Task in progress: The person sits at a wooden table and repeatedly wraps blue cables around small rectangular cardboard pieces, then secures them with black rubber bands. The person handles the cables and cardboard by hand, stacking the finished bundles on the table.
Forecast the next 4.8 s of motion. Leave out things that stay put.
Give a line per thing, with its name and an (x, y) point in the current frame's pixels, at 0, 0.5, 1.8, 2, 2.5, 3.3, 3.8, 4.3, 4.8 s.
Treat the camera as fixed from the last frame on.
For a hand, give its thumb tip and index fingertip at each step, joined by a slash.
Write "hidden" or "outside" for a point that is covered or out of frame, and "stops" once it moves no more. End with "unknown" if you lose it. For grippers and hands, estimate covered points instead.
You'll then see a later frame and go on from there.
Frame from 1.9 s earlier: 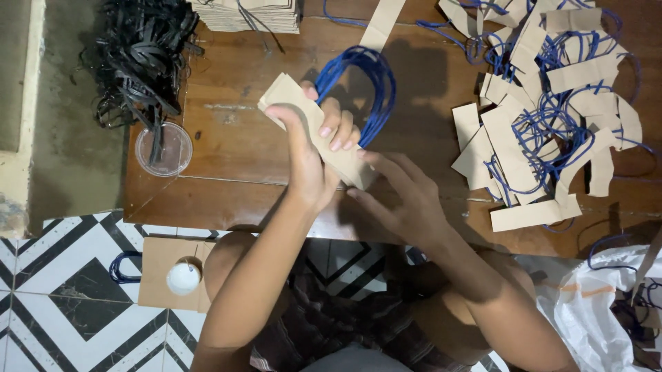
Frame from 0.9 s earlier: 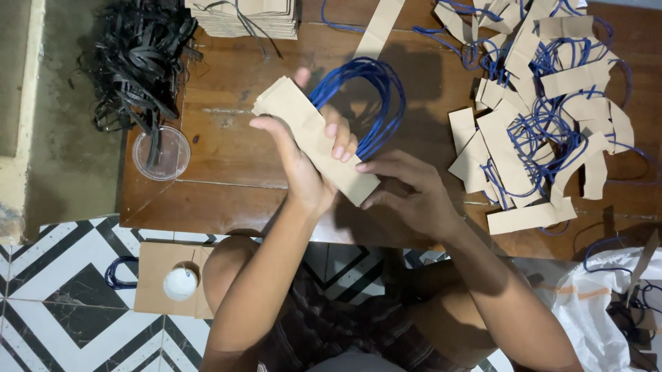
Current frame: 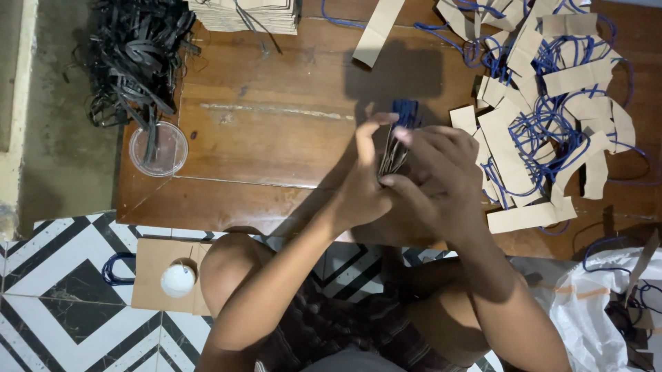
stack of cardboard strips with blue cord loops: (394, 153) (394, 158) (361, 169) (367, 169) (347, 146) (346, 140) (358, 139) (323, 137) (369, 144)
cardboard strip with blue cord loop: (507, 153) (507, 153) (507, 153) (507, 153) (486, 129) (487, 91) (366, 132) hidden hidden
left hand: (398, 180)/(387, 119) (398, 178)/(403, 113) (386, 154)/(408, 146) (392, 157)/(410, 149) (351, 106)/(339, 144) (345, 109)/(363, 98) (362, 148)/(386, 102) (332, 107)/(340, 137) (404, 165)/(389, 124)
right hand: (381, 178)/(402, 130) (378, 181)/(392, 139) (426, 150)/(423, 126) (438, 151)/(425, 127) (481, 142)/(489, 123) (480, 116)/(496, 89) (365, 166)/(379, 133) (360, 194)/(364, 161) (383, 185)/(412, 115)

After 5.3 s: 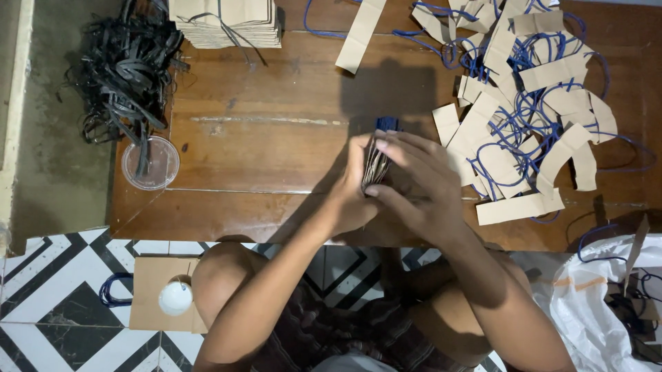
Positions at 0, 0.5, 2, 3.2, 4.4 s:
stack of cardboard strips with blue cord loops: (375, 163) (328, 155) (366, 162) (347, 183) (337, 165)
left hand: (389, 191)/(384, 139) (337, 133)/(344, 122) (404, 171)/(393, 145) (361, 163)/(384, 150) (341, 129)/(349, 131)
right hand: (362, 190)/(377, 142) (382, 168)/(399, 137) (370, 188)/(392, 124) (403, 146)/(400, 128) (444, 131)/(475, 118)

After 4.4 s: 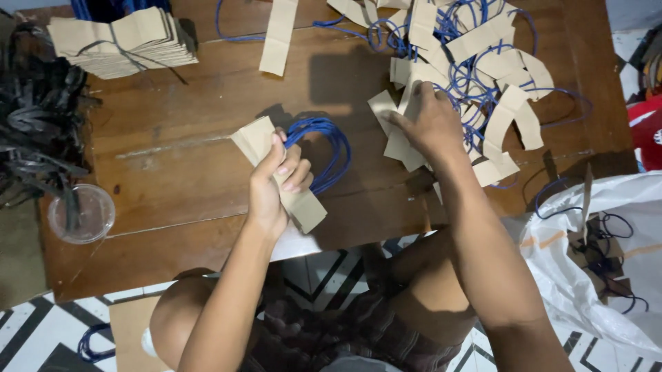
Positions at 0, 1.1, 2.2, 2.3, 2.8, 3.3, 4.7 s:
stack of cardboard strips with blue cord loops: (279, 174) (287, 160) (264, 172) (260, 173) (281, 171) (281, 172) (334, 167)
cardboard strip with blue cord loop: (410, 114) (284, 148) hidden hidden hidden hidden hidden
left hand: (275, 136)/(284, 136) (313, 160)/(297, 122) (238, 137)/(263, 127) (225, 139)/(252, 129) (241, 141)/(279, 174) (237, 148)/(278, 168) (325, 159)/(298, 148)
right hand: (389, 114)/(417, 95) (301, 185)/(301, 153) (365, 121)/(345, 100) (390, 121)/(337, 121) (386, 127)/(355, 143) (393, 138)/(331, 136) (392, 99)/(360, 106)

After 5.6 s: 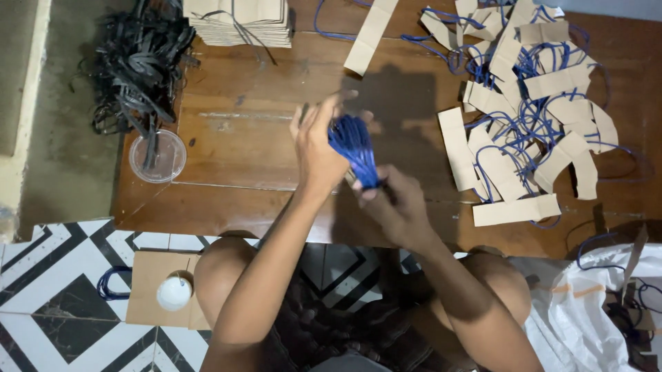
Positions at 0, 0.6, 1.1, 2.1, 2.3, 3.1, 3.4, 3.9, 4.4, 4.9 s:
stack of cardboard strips with blue cord loops: (354, 155) (337, 164) (340, 170) (338, 168) (341, 170) (355, 172) (377, 149) (350, 165) (332, 161) (383, 191)
left hand: (366, 121)/(350, 97) (344, 100)/(334, 85) (361, 107)/(350, 99) (341, 97)/(330, 77) (348, 102)/(331, 85) (360, 139)/(325, 76) (324, 143)/(371, 130) (316, 186)/(378, 156) (350, 179)/(348, 152) (413, 233)/(413, 199)
right hand: (359, 188)/(361, 187) (349, 222)/(345, 233) (361, 200)/(342, 216) (348, 216)/(351, 233) (356, 216)/(352, 229) (428, 165)/(420, 188) (488, 141)/(474, 166) (452, 147)/(445, 174) (444, 146)/(407, 143) (415, 118)/(430, 119)

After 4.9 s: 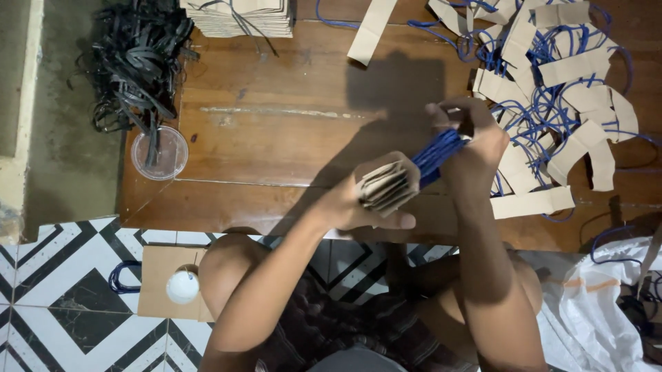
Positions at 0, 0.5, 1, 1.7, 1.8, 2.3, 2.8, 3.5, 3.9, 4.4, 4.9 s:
stack of cardboard strips with blue cord loops: (389, 184) (381, 158) (390, 154) (398, 154) (398, 155) (361, 157) (345, 167) (367, 161) (329, 138) (323, 133) (322, 133)
cardboard strip with blue cord loop: (460, 142) (460, 142) (460, 142) (460, 142) (460, 142) (460, 142) (460, 142) (460, 142) (473, 141) (458, 138) (452, 122)
left hand: (420, 228)/(420, 192) (415, 199)/(399, 148) (409, 159)/(392, 114) (403, 179)/(420, 123) (403, 174)/(417, 120) (382, 145)/(380, 119) (364, 154)/(380, 146) (386, 144)/(392, 162) (329, 108)/(335, 138) (310, 108)/(335, 123) (306, 108)/(333, 123)
right hand: (422, 106)/(438, 107) (430, 127)/(456, 85) (366, 178)/(390, 138) (373, 170)/(390, 136) (374, 169)/(388, 140) (396, 169)/(443, 92) (422, 144)/(427, 121) (444, 132)/(448, 116) (458, 129)/(473, 120) (446, 138)/(468, 114) (436, 129)/(452, 99)

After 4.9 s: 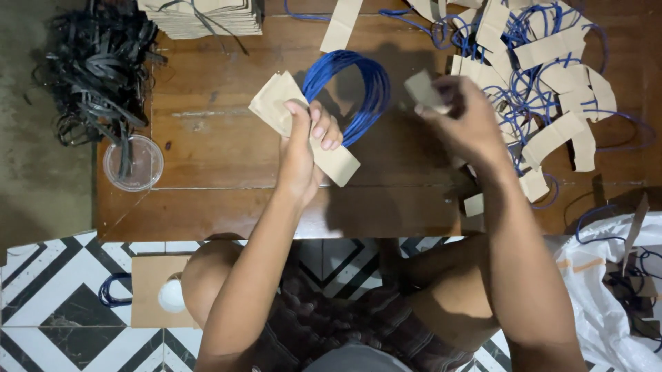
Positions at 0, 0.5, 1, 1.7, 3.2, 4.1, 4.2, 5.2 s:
stack of cardboard strips with blue cord loops: (305, 128) (340, 134) (321, 124) (358, 139) (383, 160) (308, 137) (306, 140) (327, 132)
cardboard strip with blue cord loop: (434, 109) (375, 124) (323, 123) hidden hidden hidden hidden hidden
cardboard strip with blue cord loop: (491, 141) (491, 141) (491, 141) (491, 141) (491, 141) (469, 127) (468, 127) (427, 89)
left hand: (286, 103)/(316, 117) (362, 146)/(358, 117) (350, 131)/(343, 113) (405, 152)/(383, 137) (349, 135)/(355, 144) (311, 107)/(315, 126) (308, 107)/(312, 128) (350, 117)/(343, 120)
right hand: (421, 117)/(435, 85) (357, 163)/(383, 114) (343, 183)/(348, 132) (350, 187)/(376, 104) (343, 167)/(350, 140) (426, 135)/(438, 103) (461, 129)/(476, 107) (419, 107)/(433, 62)

